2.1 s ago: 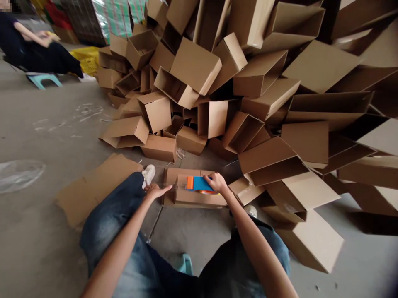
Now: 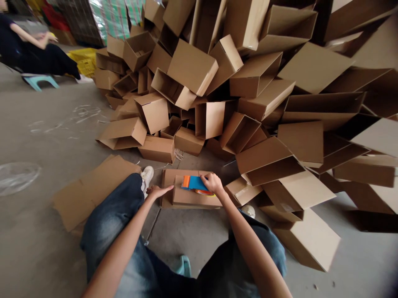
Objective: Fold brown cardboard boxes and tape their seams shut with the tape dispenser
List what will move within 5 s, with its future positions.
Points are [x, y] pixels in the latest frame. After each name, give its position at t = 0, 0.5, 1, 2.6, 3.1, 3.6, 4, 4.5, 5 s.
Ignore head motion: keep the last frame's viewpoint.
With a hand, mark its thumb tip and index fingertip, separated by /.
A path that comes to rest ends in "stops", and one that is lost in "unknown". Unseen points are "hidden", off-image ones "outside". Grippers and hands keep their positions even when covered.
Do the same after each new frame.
left hand: [173, 187]/[156, 188] [173, 187]/[158, 186] [172, 187]/[152, 187] [171, 178]/[180, 188] [169, 177]/[170, 181] unknown
right hand: [200, 174]/[204, 183] [200, 174]/[204, 183] [201, 174]/[204, 184] [201, 174]/[204, 184] [200, 174]/[204, 183] [200, 174]/[204, 183] [199, 174]/[203, 184] [198, 177]/[203, 184] [201, 191]/[202, 182]

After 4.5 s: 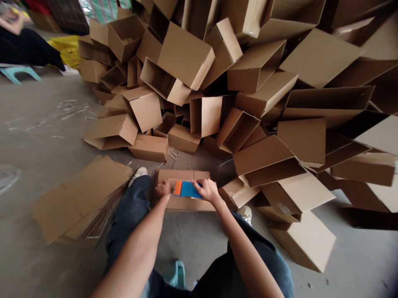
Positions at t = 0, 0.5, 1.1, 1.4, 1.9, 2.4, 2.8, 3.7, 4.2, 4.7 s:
blue and orange tape dispenser: [188, 190] [189, 191] [192, 193] [223, 196] [281, 208] [291, 207] [300, 209] [272, 200] [262, 199] [264, 201]
right hand: [191, 182]/[198, 189] [195, 198]/[197, 187] [206, 197]/[199, 188] [235, 203]/[226, 191] [296, 210]/[283, 196] [311, 210]/[298, 197] [319, 213]/[305, 199] [290, 201]/[275, 193] [277, 199]/[265, 193] [281, 205]/[268, 194]

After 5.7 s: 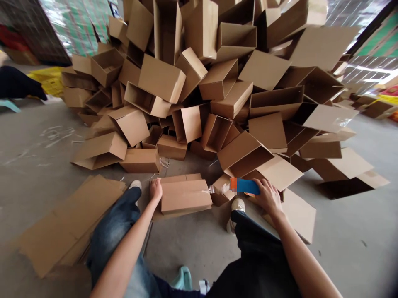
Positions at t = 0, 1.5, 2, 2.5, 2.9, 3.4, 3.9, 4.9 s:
blue and orange tape dispenser: [245, 186] [254, 182] [267, 179] [267, 186] [263, 187] [261, 187] [257, 188] [252, 189]
right hand: [257, 190]/[252, 180] [270, 188]/[263, 174] [280, 184]/[276, 169] [279, 190]/[274, 176] [276, 190]/[270, 178] [274, 190]/[269, 179] [270, 189]/[265, 179] [267, 190]/[261, 182]

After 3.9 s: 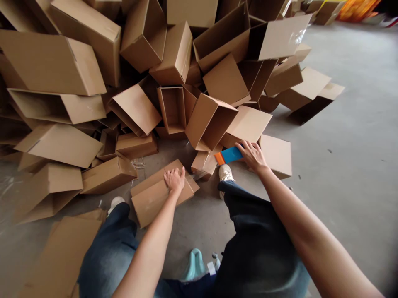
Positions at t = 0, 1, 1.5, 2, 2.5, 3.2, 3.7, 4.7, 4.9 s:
blue and orange tape dispenser: [229, 156] [226, 157] [228, 157] [226, 157] [226, 157] [226, 158] [224, 163] [220, 169] [219, 169]
left hand: [184, 168]/[180, 173] [188, 182]/[183, 170] [191, 182]/[179, 168] unknown
right hand: [242, 151]/[234, 143] [239, 153]/[232, 147] [241, 152]/[234, 148] [238, 153]/[232, 148] [238, 153]/[232, 149] [237, 153]/[230, 149] [236, 155]/[228, 152] [230, 164]/[222, 162] [228, 166]/[221, 163]

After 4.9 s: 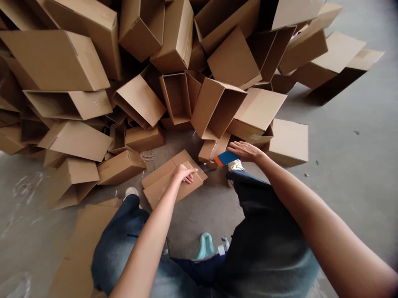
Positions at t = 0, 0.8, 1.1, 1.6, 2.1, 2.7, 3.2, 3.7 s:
blue and orange tape dispenser: [226, 157] [225, 150] [218, 155] [209, 159] [210, 167] [201, 170] [197, 177] [204, 173]
brown cardboard box with folded flaps: [173, 180] [173, 181] [172, 182] [171, 184] [169, 188] stops
left hand: [200, 170]/[193, 178] [198, 169]/[192, 178] [198, 170]/[193, 178] [195, 173]/[189, 182] [190, 177]/[184, 187] stops
right hand: [236, 153]/[229, 151] [234, 149]/[228, 144] [228, 153]/[219, 148] [217, 156]/[210, 153] [216, 165]/[208, 160] [203, 175]/[199, 166] [199, 182]/[194, 173] [195, 180]/[193, 176]

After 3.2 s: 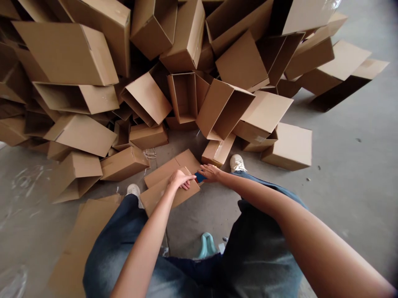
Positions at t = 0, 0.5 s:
blue and orange tape dispenser: [201, 176] [208, 172]

